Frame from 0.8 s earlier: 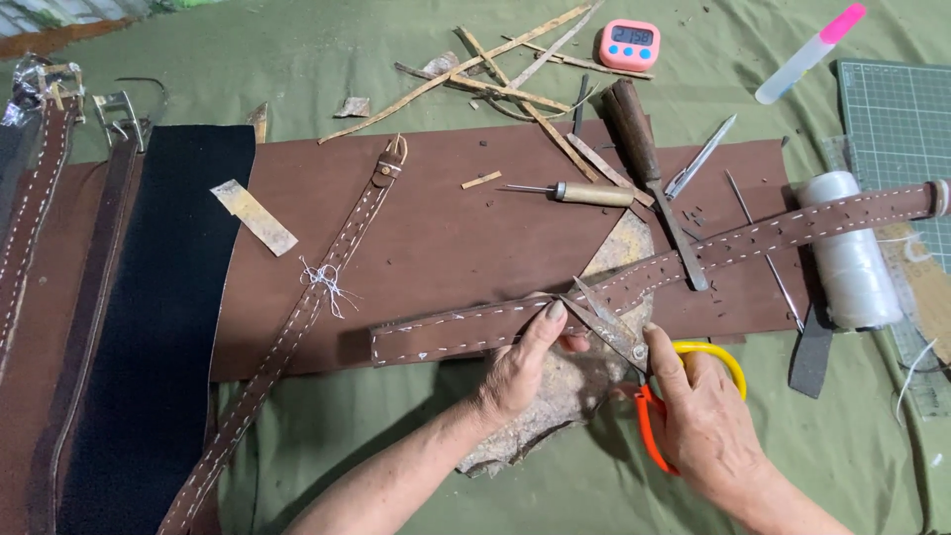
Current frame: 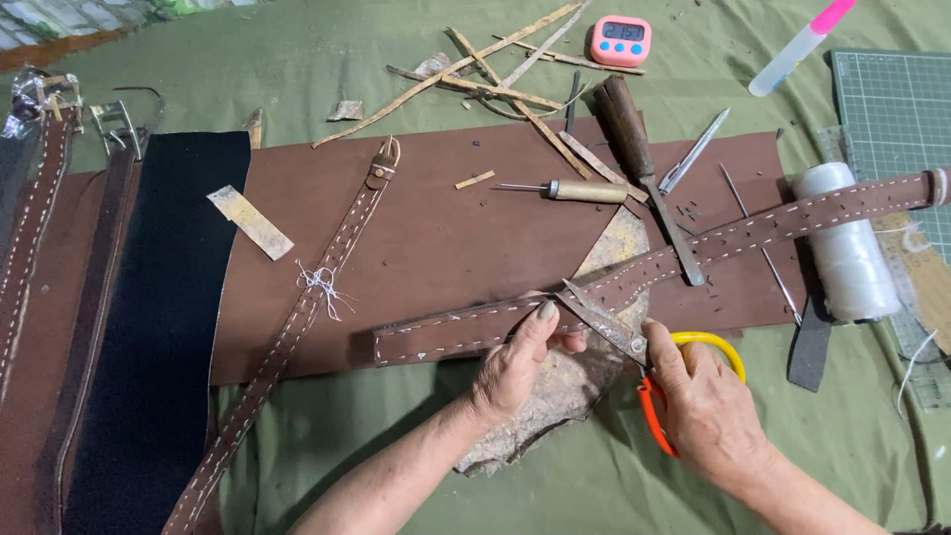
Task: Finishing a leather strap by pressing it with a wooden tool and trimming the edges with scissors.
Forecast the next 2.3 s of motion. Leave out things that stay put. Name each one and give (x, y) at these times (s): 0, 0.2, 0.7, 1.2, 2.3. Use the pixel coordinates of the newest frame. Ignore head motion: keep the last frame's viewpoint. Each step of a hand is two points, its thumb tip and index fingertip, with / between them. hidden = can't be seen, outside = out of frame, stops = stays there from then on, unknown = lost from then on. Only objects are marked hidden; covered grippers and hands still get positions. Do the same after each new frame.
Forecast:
scissors with orange and yellow handles: (639, 348) (642, 350) (637, 349) (641, 421) (618, 418)
left hand: (546, 310)/(558, 347) (550, 313)/(548, 358) (546, 304)/(568, 323) (549, 301)/(572, 324) (560, 316)/(575, 316)
right hand: (654, 376)/(651, 327) (663, 377)/(654, 332) (665, 371)/(652, 335) (709, 439)/(606, 443) (680, 435)/(589, 444)

